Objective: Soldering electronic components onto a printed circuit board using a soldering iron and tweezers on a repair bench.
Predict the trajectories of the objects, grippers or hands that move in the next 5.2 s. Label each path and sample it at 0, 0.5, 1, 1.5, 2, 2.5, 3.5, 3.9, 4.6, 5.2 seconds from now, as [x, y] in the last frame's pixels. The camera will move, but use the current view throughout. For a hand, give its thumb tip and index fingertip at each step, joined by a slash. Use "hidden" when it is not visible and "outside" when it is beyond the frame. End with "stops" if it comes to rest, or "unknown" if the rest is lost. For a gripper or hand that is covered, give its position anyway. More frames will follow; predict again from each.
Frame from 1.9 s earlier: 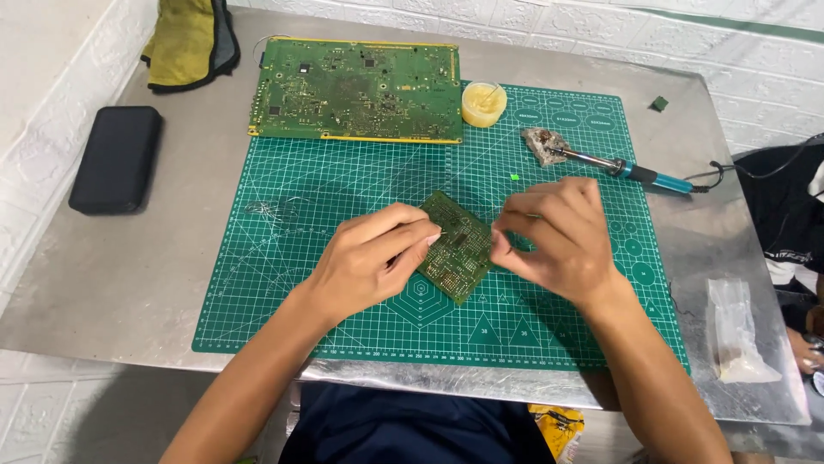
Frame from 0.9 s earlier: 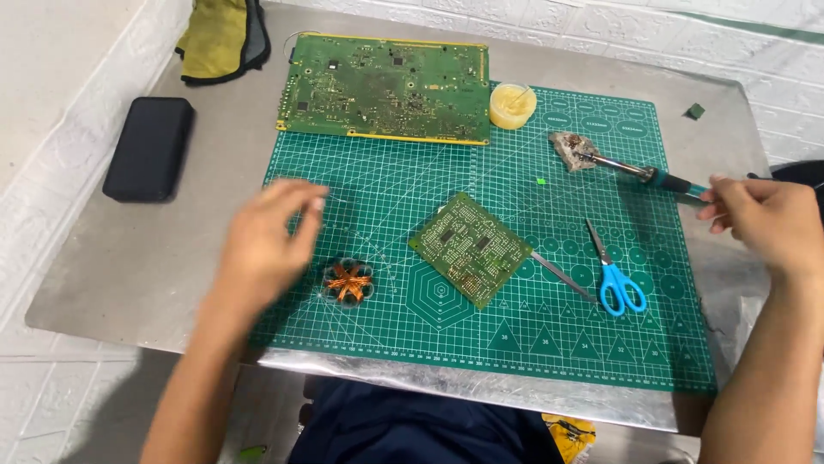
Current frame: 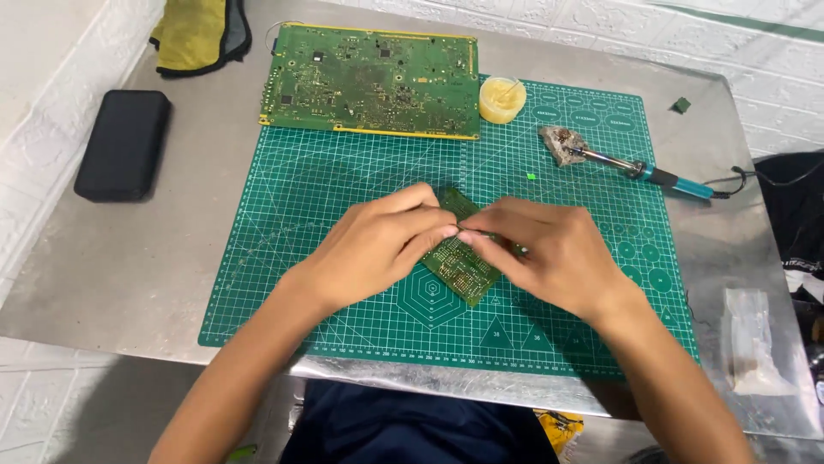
teal soldering iron: [644, 171] [644, 171] [649, 170] [689, 137] [579, 173] [579, 197] [558, 206] [553, 206] stops
small green circuit board: [461, 251] [461, 251] [461, 251] [461, 251] [461, 251] [480, 249] stops
left hand: [445, 234]/[450, 236] [425, 216]/[432, 212] [393, 207]/[400, 218] [402, 207]/[411, 210] [392, 230]/[394, 241] [415, 232]/[424, 236] [424, 246]/[423, 248] [425, 247]/[424, 245] stops
right hand: [467, 244]/[463, 233] [578, 189]/[577, 182] [673, 154]/[658, 189] [715, 110]/[696, 136] [616, 148]/[590, 163] [599, 169]/[603, 197] [565, 180]/[566, 204] [563, 180]/[562, 203] stops

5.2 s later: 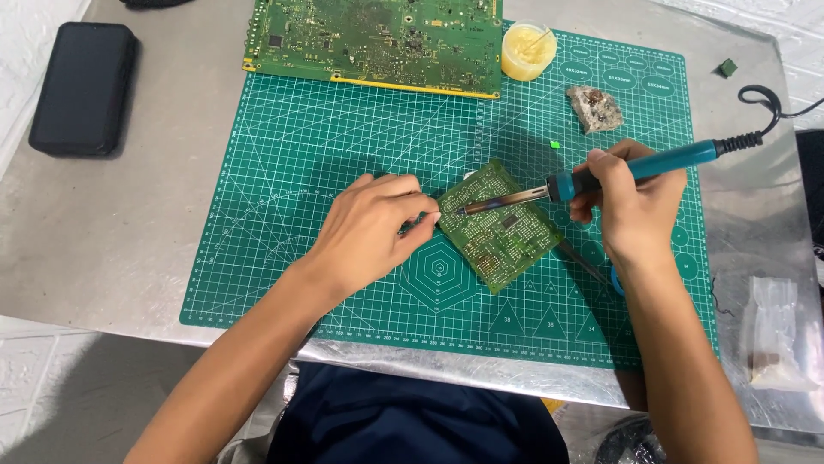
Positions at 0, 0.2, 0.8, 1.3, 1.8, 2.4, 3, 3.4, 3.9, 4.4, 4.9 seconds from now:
left hand: [434, 218]/[433, 215] [434, 218]/[433, 216] [435, 218]/[434, 215] [435, 220]/[434, 217] [435, 219]/[434, 216] [436, 219]/[434, 217] [426, 203]/[426, 206] [391, 193]/[398, 203] [384, 249]/[378, 252] [422, 212]/[418, 216] [428, 215]/[425, 219]

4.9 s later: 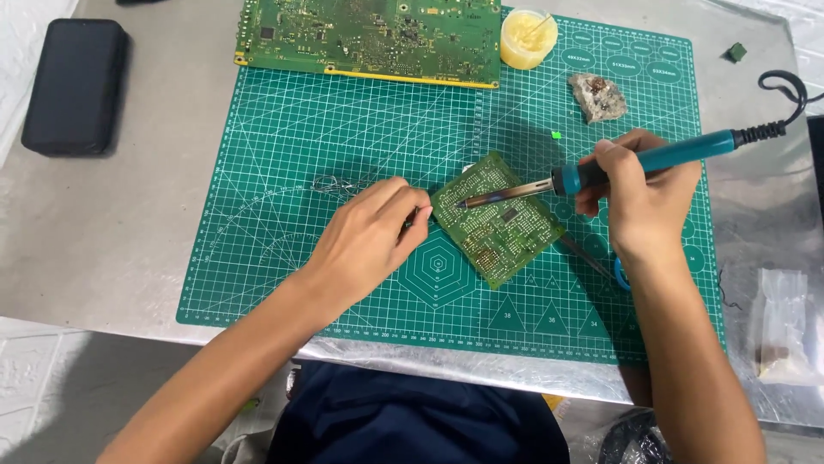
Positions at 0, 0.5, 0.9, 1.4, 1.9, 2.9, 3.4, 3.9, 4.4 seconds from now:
teal soldering iron: [590, 174] [587, 174] [585, 175] [585, 175] [585, 174] [585, 174] [586, 175] [594, 171] [605, 168]
left hand: [425, 210]/[421, 215] [425, 214]/[424, 219] [425, 213]/[422, 220] [425, 213]/[424, 218] [426, 213]/[424, 217] [426, 213]/[424, 217] [426, 213]/[424, 217] [422, 212]/[421, 217] [338, 181]/[336, 147]
right hand: [602, 142]/[598, 173] [599, 143]/[596, 174] [594, 142]/[593, 173] [596, 142]/[593, 173] [596, 143]/[590, 173] [594, 142]/[586, 172] [596, 143]/[590, 173] [606, 140]/[599, 171] [621, 135]/[621, 169]

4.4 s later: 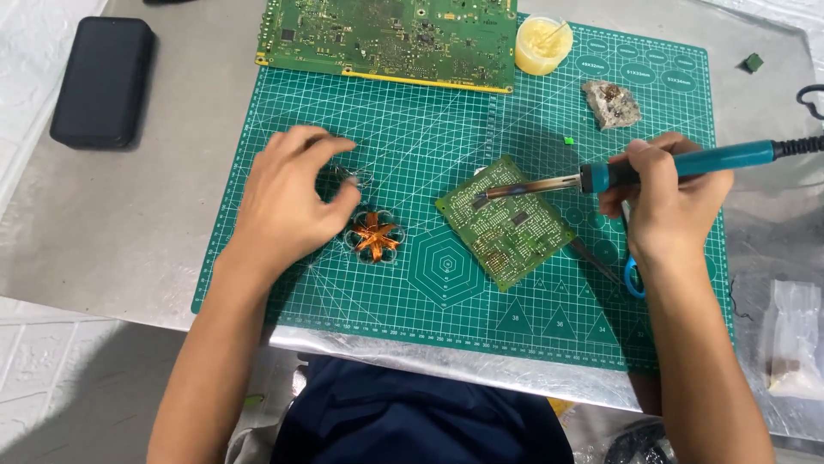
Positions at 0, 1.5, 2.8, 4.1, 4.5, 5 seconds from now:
teal soldering iron: [618, 174] [598, 181] stops
tangled solder wire: [348, 175] hidden hidden [335, 195] stops
left hand: [353, 181]/[351, 147] [430, 202]/[427, 210] [400, 175]/[403, 175] [433, 209]/[431, 222] stops
right hand: [635, 142]/[634, 176] [610, 149]/[606, 179] stops

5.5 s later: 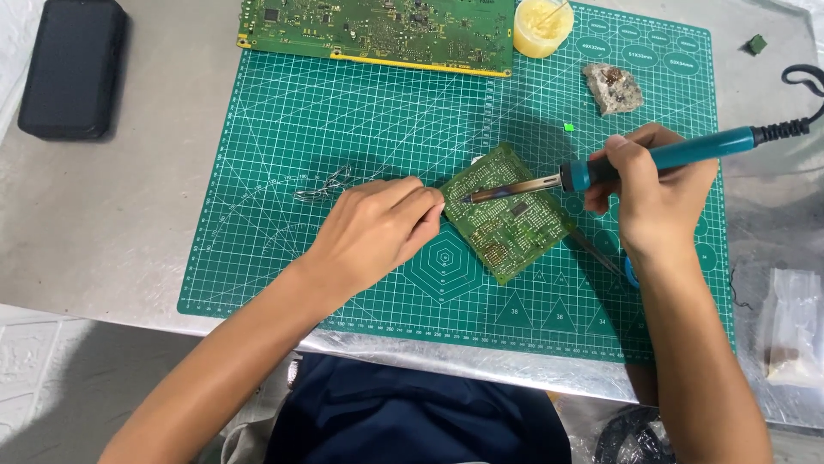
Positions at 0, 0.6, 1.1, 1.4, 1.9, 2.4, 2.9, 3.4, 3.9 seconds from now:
teal soldering iron: [600, 170] [611, 169] [610, 169] [610, 168] [617, 166] [820, 108] [750, 117] [726, 118] [715, 124]
left hand: [434, 200]/[430, 210] [434, 201]/[430, 210] [433, 202]/[429, 214] [434, 202]/[427, 214] [436, 208]/[430, 215] [441, 220]/[431, 220] stops
right hand: [616, 137]/[608, 170] [627, 134]/[623, 165] [625, 135]/[621, 166] [626, 134]/[622, 165] [633, 130]/[635, 166] outside/[812, 129] [815, 95]/[779, 135] [762, 101]/[723, 135] [745, 107]/[719, 151]

